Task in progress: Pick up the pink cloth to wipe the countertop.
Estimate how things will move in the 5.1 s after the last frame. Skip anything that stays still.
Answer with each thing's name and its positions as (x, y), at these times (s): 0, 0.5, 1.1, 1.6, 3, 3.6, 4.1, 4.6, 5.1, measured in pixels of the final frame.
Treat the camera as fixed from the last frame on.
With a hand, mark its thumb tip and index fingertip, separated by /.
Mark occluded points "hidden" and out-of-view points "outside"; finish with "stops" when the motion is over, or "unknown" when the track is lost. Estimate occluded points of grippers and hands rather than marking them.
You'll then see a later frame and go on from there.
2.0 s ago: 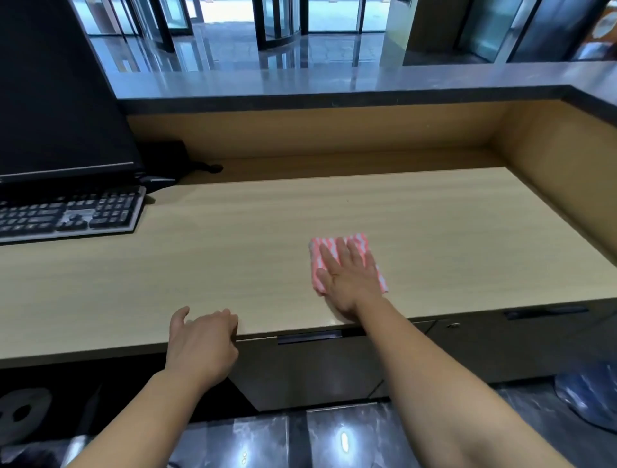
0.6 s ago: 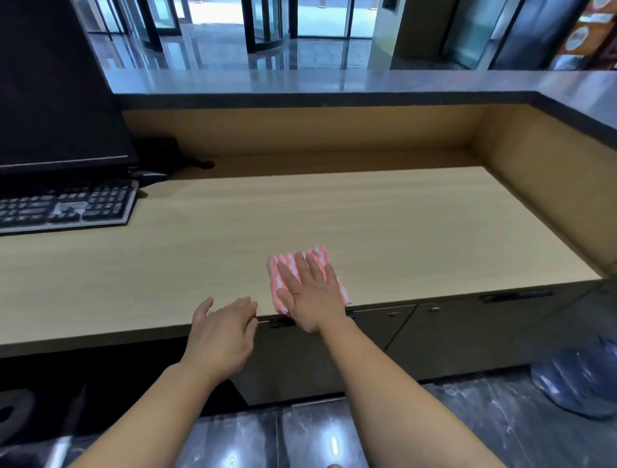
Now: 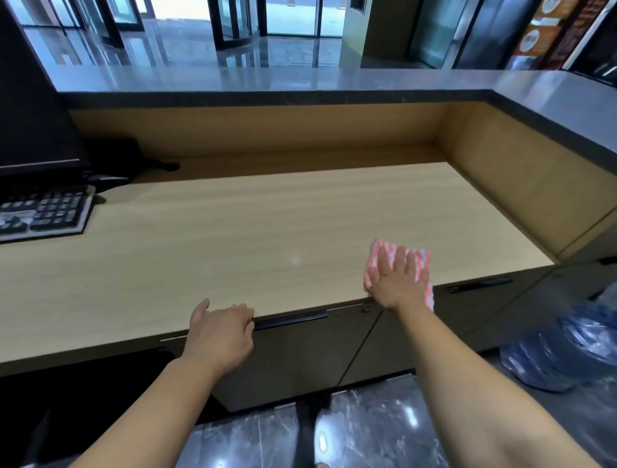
pink and white striped cloth: (399, 272) (293, 294) (420, 274) (452, 270) (318, 69) (247, 81) (322, 74) (242, 80) (289, 78)
left hand: (246, 314)/(252, 312) (263, 306)/(271, 321) (346, 292)/(348, 298) (418, 246)/(416, 256) (251, 80)/(246, 70) (220, 78)/(224, 87) (215, 88)/(219, 78) (211, 93)/(220, 75) (167, 80)/(173, 59)
right hand: (374, 267)/(384, 245) (268, 312)/(261, 276) (415, 289)/(401, 253) (466, 283)/(436, 264) (325, 92)/(307, 52) (227, 84)/(222, 70) (301, 71)/(303, 59) (219, 80)/(214, 66) (265, 74)/(269, 63)

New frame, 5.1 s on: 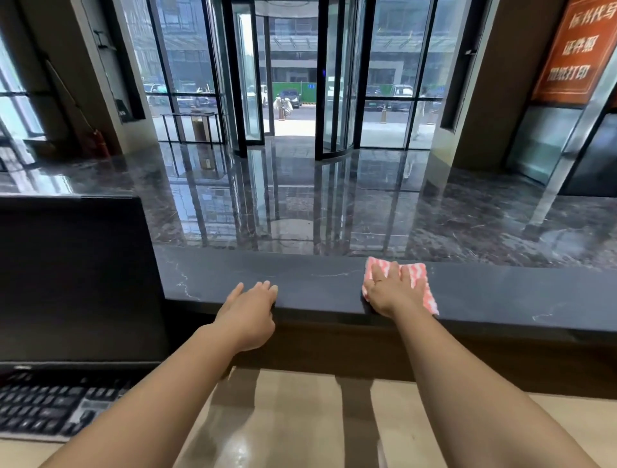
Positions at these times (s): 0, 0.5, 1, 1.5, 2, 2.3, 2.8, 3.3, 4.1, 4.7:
pink and white striped cloth: (399, 285) (254, 266) (303, 266) (303, 279) (244, 295) (344, 293) (324, 300) (245, 303) (384, 313) (533, 321)
left hand: (267, 305)/(278, 274) (210, 316)/(215, 284) (213, 320)/(215, 310) (200, 337)/(208, 324) (201, 349)/(203, 336) (245, 332)/(239, 293) (218, 353)/(223, 338) (202, 348)/(213, 331) (358, 342)/(364, 315) (481, 340)/(480, 300)
right hand: (372, 280)/(376, 261) (228, 275)/(230, 251) (281, 265)/(283, 249) (276, 285)/(287, 253) (222, 303)/(215, 275) (321, 303)/(316, 271) (297, 295)/(301, 270) (235, 315)/(225, 280) (374, 315)/(362, 288) (519, 324)/(504, 294)

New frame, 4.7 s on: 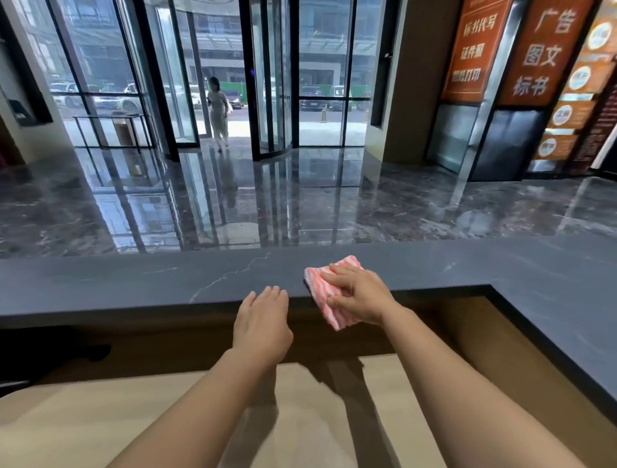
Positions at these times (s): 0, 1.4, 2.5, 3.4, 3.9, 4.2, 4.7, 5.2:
pink and white striped cloth: (339, 290) (378, 288) (353, 253) (335, 272) (321, 275) (278, 283) (373, 274) (442, 255)
left hand: (281, 314)/(286, 277) (292, 305)/(294, 267) (280, 282)/(275, 267) (287, 298)/(287, 269) (269, 294)/(274, 304) (243, 287)/(245, 322) (314, 283)/(312, 318) (403, 266)/(402, 297)
right hand: (326, 295)/(320, 269) (362, 295)/(359, 260) (330, 253)/(332, 235) (312, 284)/(303, 259) (295, 283)/(296, 254) (254, 291)/(251, 265) (348, 280)/(341, 257) (423, 250)/(419, 238)

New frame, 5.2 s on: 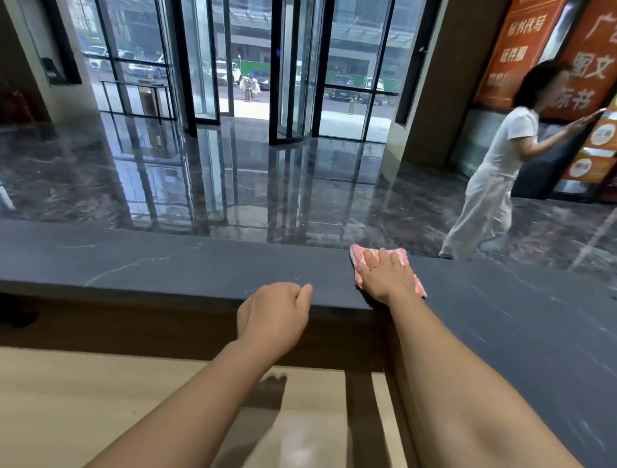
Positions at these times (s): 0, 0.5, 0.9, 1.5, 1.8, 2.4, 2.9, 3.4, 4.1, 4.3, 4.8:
pink and white striped cloth: (386, 270) (355, 267) (382, 283) (397, 287) (484, 296) (429, 274) (529, 300) (463, 356) (559, 321) (587, 316) (508, 288)
left hand: (307, 279)/(295, 314) (331, 297)/(326, 309) (342, 301)/(343, 295) (353, 303)/(357, 295) (378, 308)/(382, 300) (438, 316)/(444, 307) (460, 338)/(467, 330) (472, 414)/(482, 391) (570, 372)/(557, 347) (579, 362)/(556, 343) (567, 371)/(536, 339)
right hand: (363, 262)/(367, 248) (334, 264)/(334, 244) (353, 285)/(357, 258) (372, 287)/(366, 264) (457, 285)/(456, 268) (408, 273)/(403, 252) (504, 292)/(504, 274) (433, 382)/(422, 329) (537, 319)/(518, 296) (569, 310)/(550, 291) (494, 290)/(477, 269)

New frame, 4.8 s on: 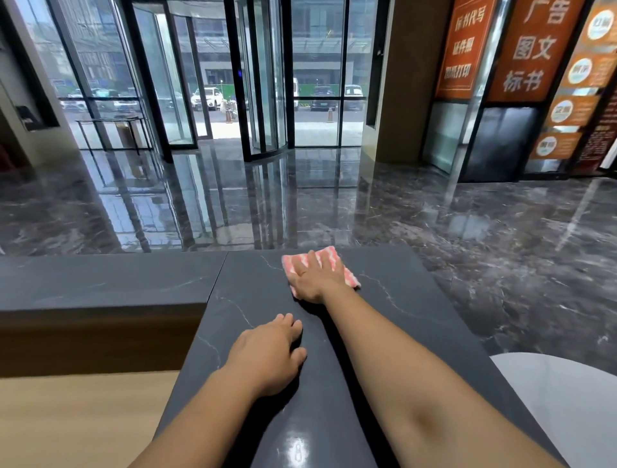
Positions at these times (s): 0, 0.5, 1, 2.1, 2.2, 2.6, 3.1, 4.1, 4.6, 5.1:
pink and white striped cloth: (318, 270) (407, 264) (334, 287) (334, 330) (306, 339) (384, 340) (433, 366) (512, 399) (389, 447) (382, 447)
left hand: (303, 342)/(301, 316) (307, 338)/(305, 307) (306, 341)/(303, 315) (242, 384)/(244, 342) (241, 384)/(244, 346) (238, 384)/(240, 344) (240, 383)/(243, 342) (237, 383)/(239, 342) (222, 460)/(226, 397) outside
right hand: (295, 274)/(295, 255) (381, 257)/(385, 243) (309, 295)/(309, 268) (303, 341)/(311, 298) (273, 354)/(280, 309) (350, 338)/(354, 310) (391, 360)/(404, 321) (464, 383)/(475, 351) (342, 452)/(354, 386) (338, 448)/(343, 387)

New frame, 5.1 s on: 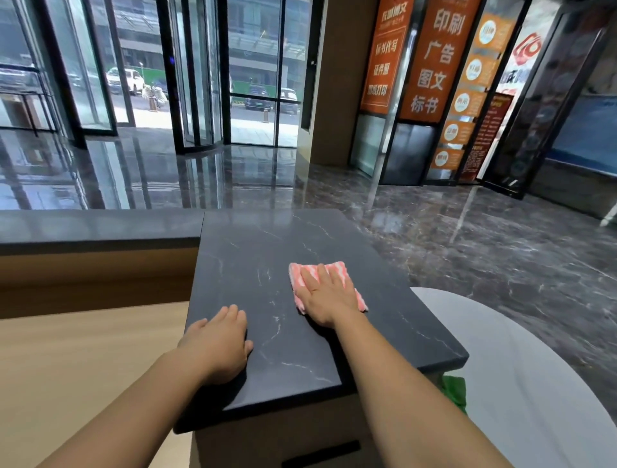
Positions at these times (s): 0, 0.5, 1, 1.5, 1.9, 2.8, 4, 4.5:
pink and white striped cloth: (326, 287) (391, 289) (289, 315) (410, 311) (371, 330) (437, 334) (288, 274) (277, 251)
left hand: (252, 335)/(245, 322) (255, 335)/(249, 310) (252, 338)/(246, 316) (255, 338)/(247, 313) (255, 337)/(247, 312) (255, 340)/(248, 314) (205, 272)/(216, 266) (195, 252)/(200, 259)
right hand: (304, 287)/(304, 266) (368, 284)/(373, 267) (258, 333)/(264, 291) (387, 304)/(385, 283) (341, 339)/(344, 297) (412, 327)/(407, 303) (264, 277)/(271, 251) (259, 256)/(261, 241)

